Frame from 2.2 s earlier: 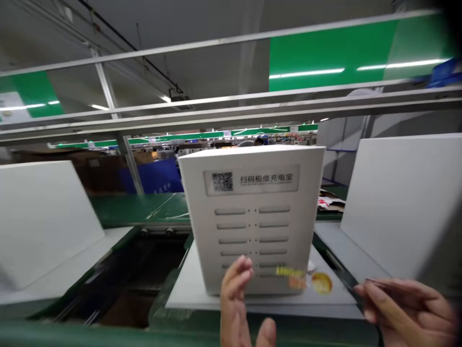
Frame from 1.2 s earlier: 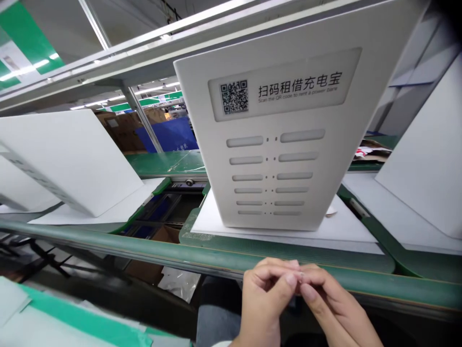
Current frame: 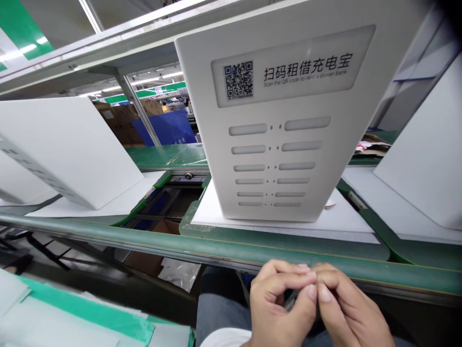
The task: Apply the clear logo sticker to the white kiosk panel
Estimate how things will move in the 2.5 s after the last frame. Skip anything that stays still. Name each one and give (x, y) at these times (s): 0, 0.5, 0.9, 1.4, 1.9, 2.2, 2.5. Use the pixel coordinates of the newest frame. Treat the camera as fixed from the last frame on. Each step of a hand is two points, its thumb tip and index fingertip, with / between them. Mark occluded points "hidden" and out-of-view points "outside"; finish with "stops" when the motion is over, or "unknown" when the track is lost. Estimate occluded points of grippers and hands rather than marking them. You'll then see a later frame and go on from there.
clear logo sticker: (295, 297) (319, 285) (315, 295) (301, 295) (317, 321) (316, 325) (320, 332)
left hand: (313, 289)/(316, 281) (314, 283)/(318, 275) (311, 280)/(315, 274) (317, 290)/(317, 278) (302, 271)/(305, 282) (302, 271)/(302, 279) (300, 272)/(301, 268)
right hand: (316, 288)/(310, 296) (323, 286)/(313, 293) (321, 290)/(304, 281) (320, 292)/(306, 285) (329, 297)/(308, 275) (327, 306)/(304, 280) (329, 295)/(308, 282)

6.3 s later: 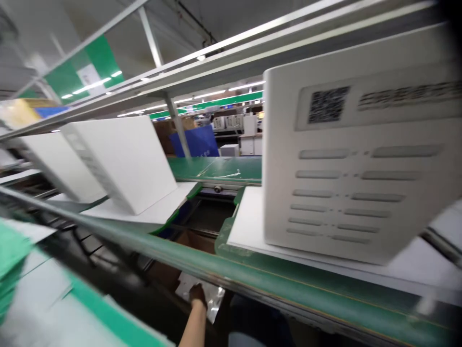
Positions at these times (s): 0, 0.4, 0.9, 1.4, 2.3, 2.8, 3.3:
clear logo sticker: hidden (424, 336) hidden hidden (446, 301) (403, 292) (347, 275)
left hand: (200, 276)/(200, 282) (291, 281)/(289, 267) outside outside (374, 254)/(348, 252) (322, 259)/(306, 244) (297, 257)/(290, 259)

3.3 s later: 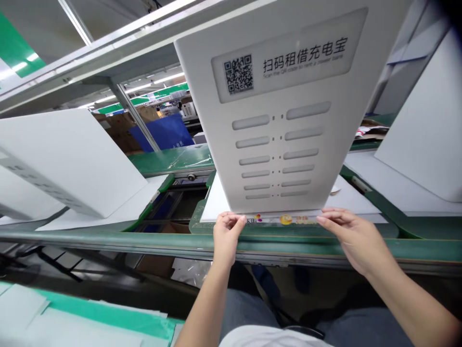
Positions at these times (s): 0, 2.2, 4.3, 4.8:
clear logo sticker: (282, 220) (277, 205) (271, 205) (274, 203)
left hand: (245, 216)/(243, 220) (250, 203)/(248, 206) (245, 204)/(225, 200) (238, 204)/(227, 190)

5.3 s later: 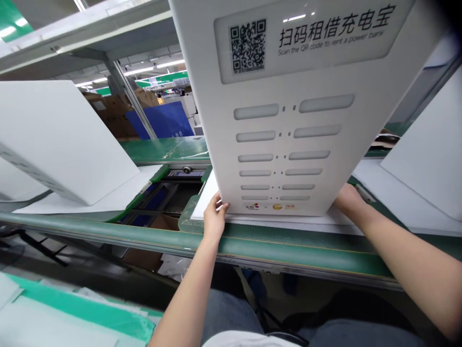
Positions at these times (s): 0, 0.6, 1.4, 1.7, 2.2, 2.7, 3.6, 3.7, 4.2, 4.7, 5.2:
small white cloth-wrapped scraper: (327, 205) (311, 215) (237, 222) (231, 212) (242, 209) (253, 210) (306, 208) (298, 209) (295, 210) (298, 208) (300, 207)
left hand: (228, 204)/(222, 192) (228, 204)/(223, 191) (245, 230)/(247, 229) (231, 219)/(231, 212) (244, 214)/(243, 216) (252, 211)/(248, 212) (305, 212)/(298, 215) (298, 211)/(293, 215) stops
right hand: (313, 184)/(313, 179) (307, 217)/(312, 216) (250, 253)/(243, 235) (286, 319)/(275, 308) (290, 317)/(279, 317) (293, 317)/(283, 318) (310, 323)/(297, 322) (310, 324)/(297, 323) (307, 325)/(294, 325) (311, 326)/(299, 326) (307, 330)/(296, 330)

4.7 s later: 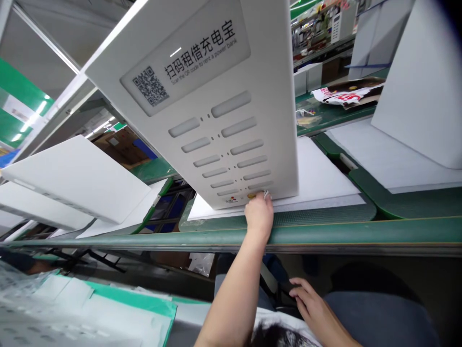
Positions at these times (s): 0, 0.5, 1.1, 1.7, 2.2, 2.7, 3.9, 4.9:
small white cloth-wrapped scraper: (266, 195) (267, 193) (235, 203) (223, 203) (208, 206) (195, 214) (207, 214) (210, 215)
left hand: (268, 196)/(266, 200) (266, 198)/(264, 201) (236, 203)/(236, 205) (223, 205)/(224, 208) (209, 208)/(212, 210) (203, 212)/(194, 211) (212, 215)/(210, 210) (213, 218)/(212, 210)
right hand: (299, 297)/(290, 298) (295, 300)/(288, 302) (290, 306)/(286, 308) (286, 305)/(283, 307) (239, 248)/(232, 244) (223, 223)/(223, 211) (224, 218)/(221, 212) (222, 214)/(222, 212)

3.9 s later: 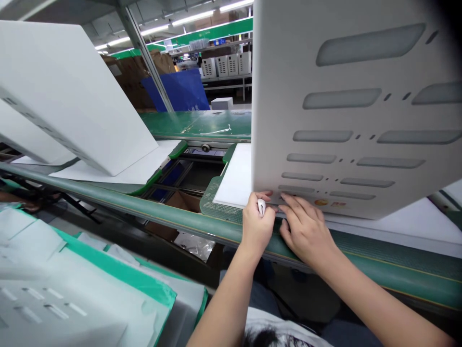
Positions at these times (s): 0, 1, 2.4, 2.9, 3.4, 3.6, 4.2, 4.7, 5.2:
right hand: (285, 218)/(280, 209) (282, 212)/(280, 209) (284, 194)/(283, 195) (286, 204)/(287, 198) (279, 196)/(278, 200) (281, 198)/(279, 203) (287, 202)/(286, 207) (295, 205)/(294, 209) (309, 210)/(309, 214)

